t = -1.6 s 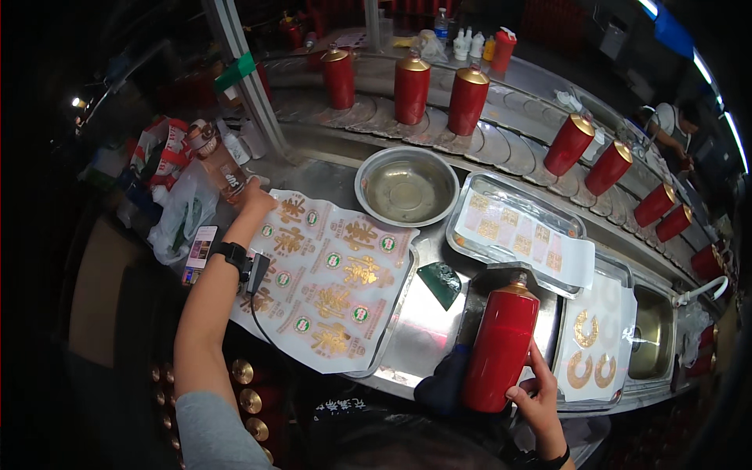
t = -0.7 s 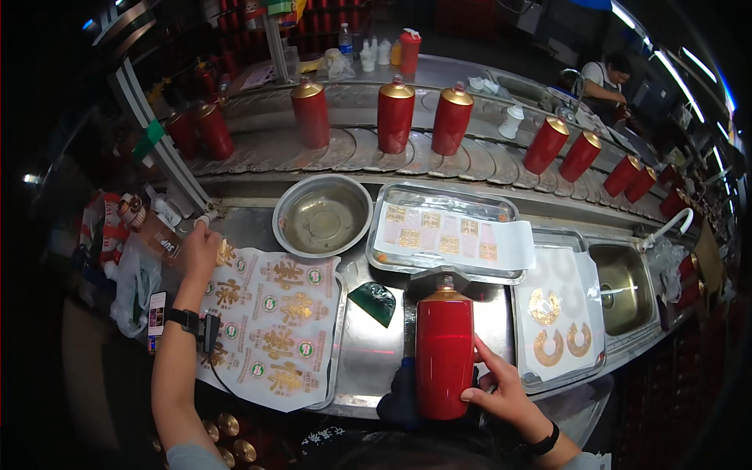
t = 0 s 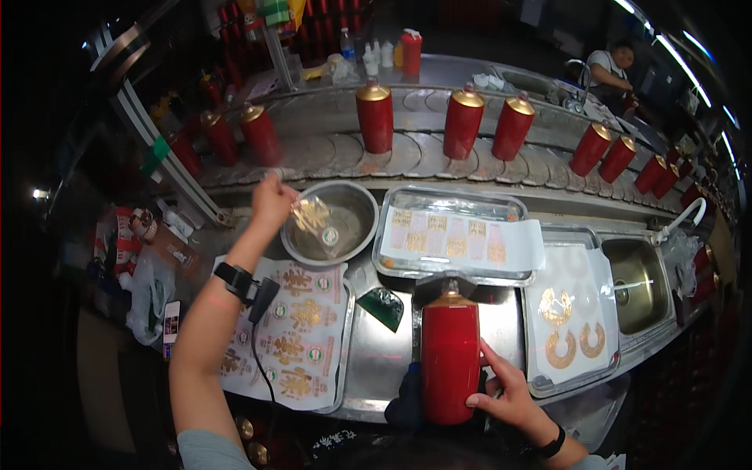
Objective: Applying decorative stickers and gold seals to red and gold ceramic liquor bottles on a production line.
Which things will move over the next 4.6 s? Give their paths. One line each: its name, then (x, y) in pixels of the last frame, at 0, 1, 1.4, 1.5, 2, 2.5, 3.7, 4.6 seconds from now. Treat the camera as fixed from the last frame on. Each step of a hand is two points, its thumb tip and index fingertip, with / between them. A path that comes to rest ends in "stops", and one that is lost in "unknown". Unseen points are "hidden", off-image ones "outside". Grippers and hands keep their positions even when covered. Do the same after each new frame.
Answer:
red ceramic liquor bottle with gold shoulder: (450, 356) (466, 362) (473, 365) (476, 365) (488, 372) (485, 374) (477, 371) (472, 366)
gold character decal with green round seal: (314, 220) (349, 239) (394, 349) (425, 385) (475, 457) (478, 372) (477, 380) (472, 379)
left hand: (288, 192)/(289, 184) (304, 219)/(304, 208) (375, 330)/(362, 307) (407, 369)/(407, 343) outside/(464, 462) (499, 346)/(514, 319) (476, 419)/(489, 373) (471, 420)/(483, 376)
right hand: (465, 403)/(483, 338) (463, 430)/(493, 366) (474, 422)/(504, 366) (474, 424)/(508, 364) (525, 399)/(529, 368) (492, 429)/(527, 366) (491, 414)/(498, 361) (480, 410)/(485, 359)

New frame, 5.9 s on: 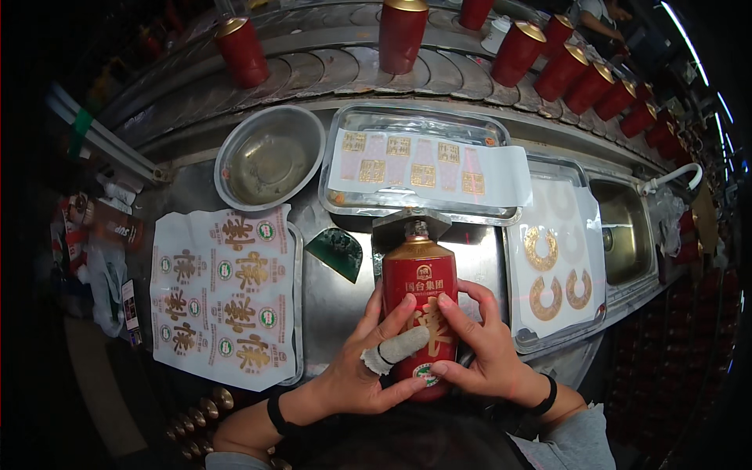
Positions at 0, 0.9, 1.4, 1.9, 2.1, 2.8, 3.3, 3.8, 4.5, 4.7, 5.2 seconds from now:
red ceramic liquor bottle with gold shoulder: (419, 315) (419, 317) (419, 316) (414, 318) (417, 322) (416, 333) stops
dark blue squeegee: hidden hidden hidden hidden hidden hidden hidden (507, 347) (459, 233) (441, 319) (425, 361)
left hand: (422, 380)/(429, 328) (423, 381)/(430, 329) (423, 381)/(431, 327) (419, 380)/(425, 330) (420, 378)/(426, 323) (411, 377)/(424, 320) (420, 386)/(433, 327) (425, 395)/(382, 305) (437, 397)/(387, 315) (435, 396)/(386, 315) (415, 400)/(367, 319)
right hand: (429, 366)/(435, 300) (428, 364)/(433, 299) (427, 364)/(434, 298) (424, 362)/(428, 298) (425, 361)/(431, 294) (437, 379)/(438, 316) (447, 382)/(447, 316) (506, 301)/(494, 283) (449, 246)/(453, 221) (439, 307)/(436, 285) (443, 383)/(433, 386)

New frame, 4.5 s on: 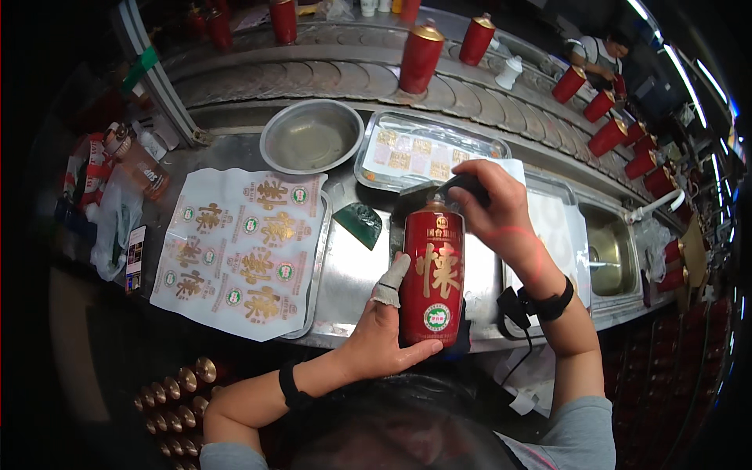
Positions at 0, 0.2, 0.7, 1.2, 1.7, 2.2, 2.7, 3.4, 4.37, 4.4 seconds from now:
dark blue squeegee: (463, 188) (448, 252) (432, 293) (437, 315) (474, 324) (464, 266) (489, 230) (475, 276) (488, 219) (489, 229)
left hand: (437, 346)/(400, 258) (435, 346)/(398, 259) (416, 349)/(383, 260) (375, 341)/(361, 254) (416, 331)/(390, 263) (419, 335)/(393, 265) (426, 332)/(391, 258) (423, 341)/(399, 264) (408, 341)/(397, 265) (409, 341)/(400, 266)
right hand: (455, 199)/(459, 177) (446, 244)/(446, 220) (446, 320)/(439, 314) (442, 334)/(447, 329) (470, 313)/(481, 304) (466, 251)/(475, 250) (479, 214)/(488, 207) (454, 274)/(467, 262) (474, 208)/(483, 207) (475, 217)/(483, 215)

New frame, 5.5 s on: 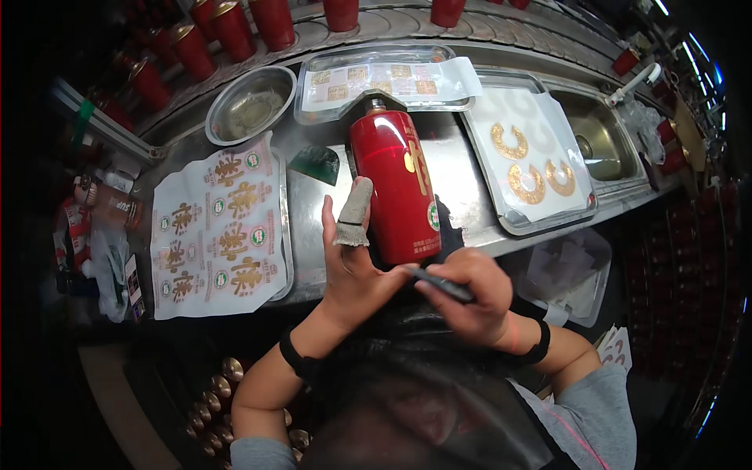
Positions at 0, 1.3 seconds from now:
dark blue squeegee: (439, 283) (428, 246)
right hand: (424, 280)/(437, 268) (435, 245)/(432, 236)

